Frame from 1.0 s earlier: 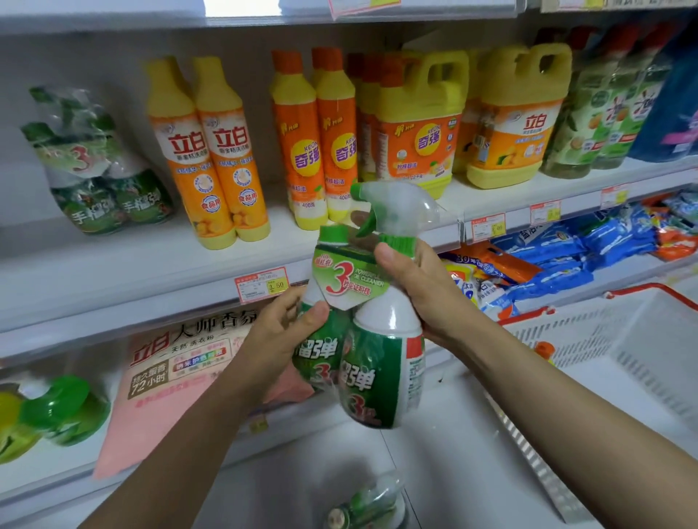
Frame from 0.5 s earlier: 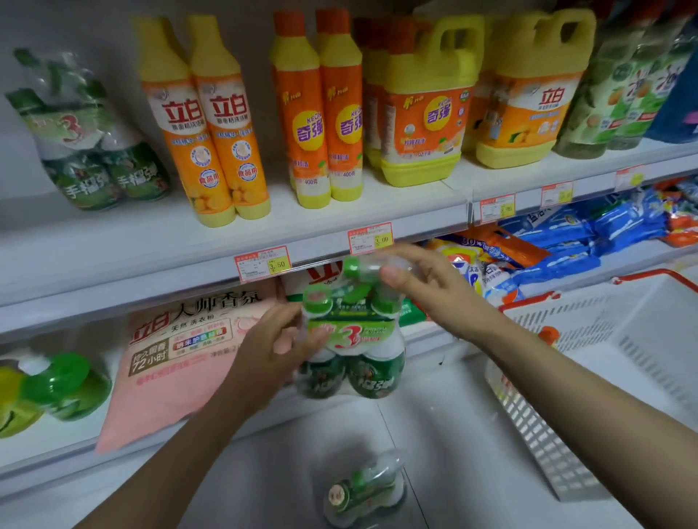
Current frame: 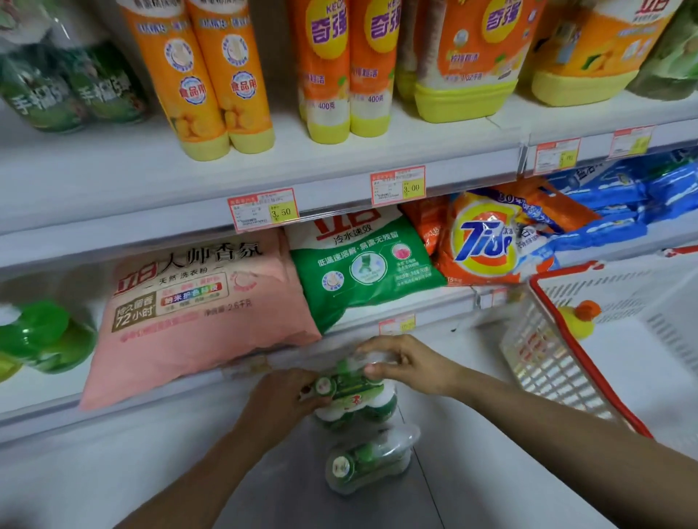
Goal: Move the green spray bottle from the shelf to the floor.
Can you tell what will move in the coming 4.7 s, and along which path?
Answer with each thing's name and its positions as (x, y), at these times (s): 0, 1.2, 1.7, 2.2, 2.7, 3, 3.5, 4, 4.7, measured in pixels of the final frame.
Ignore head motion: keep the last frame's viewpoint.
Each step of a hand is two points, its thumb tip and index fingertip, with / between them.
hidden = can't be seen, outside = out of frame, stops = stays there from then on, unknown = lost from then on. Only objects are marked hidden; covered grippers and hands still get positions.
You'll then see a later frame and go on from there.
green spray bottle twin pack: (60, 60) outside (6, 59) outside (325, 130) (423, 189) (410, 138) (377, 172) outside
left hand: (336, 397)/(328, 386) outside outside outside (257, 99)/(283, 116) (369, 142)/(382, 194) (412, 196)/(390, 147) (347, 231)/(350, 214) outside
right hand: (365, 365)/(355, 350) outside outside/(28, 20) outside (352, 107)/(359, 48) (471, 120)/(441, 140) (484, 101)/(461, 75) (403, 146)/(448, 105) outside

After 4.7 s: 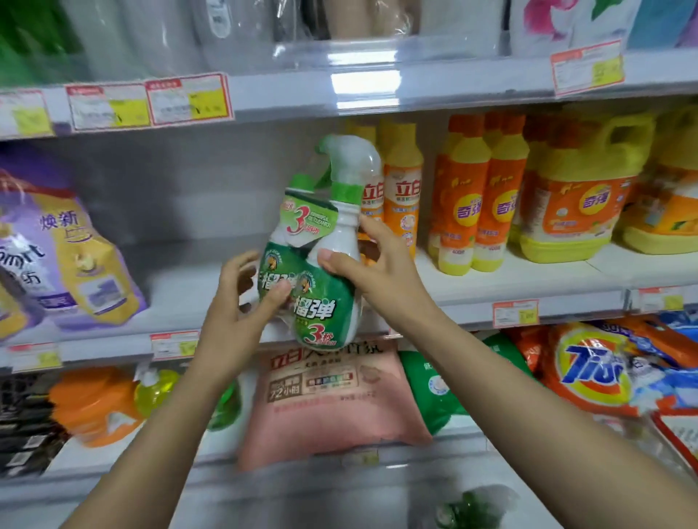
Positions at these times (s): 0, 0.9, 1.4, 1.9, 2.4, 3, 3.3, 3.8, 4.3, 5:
green spray bottle twin pack: (471, 513) (471, 513) (471, 513) (464, 519) (470, 486) (463, 468) (407, 377) (268, 223) (276, 221) (236, 168)
green spray bottle twin pack: outside outside outside outside outside outside (318, 452) (152, 301) (153, 275) (266, 224)
green spray bottle twin pack: (316, 251) (276, 207) (273, 194) (273, 194) (273, 194) (273, 194) (273, 194) (273, 194) (273, 194) hidden
left hand: (289, 283)/(276, 257) (270, 235)/(250, 223) (304, 286)/(313, 271) outside/(437, 502) outside outside/(406, 508) (293, 438)/(296, 421) (97, 286)/(112, 269) (109, 265)/(126, 252) (227, 213)/(237, 195)
right hand: (317, 256)/(327, 222) (290, 206)/(292, 178) (319, 258)/(314, 246) (482, 516)/(472, 487) (481, 456)/(475, 442) (474, 421)/(461, 407) (425, 320)/(420, 307) (294, 190)/(305, 175) (280, 195)/(303, 159) (282, 246)/(300, 203)

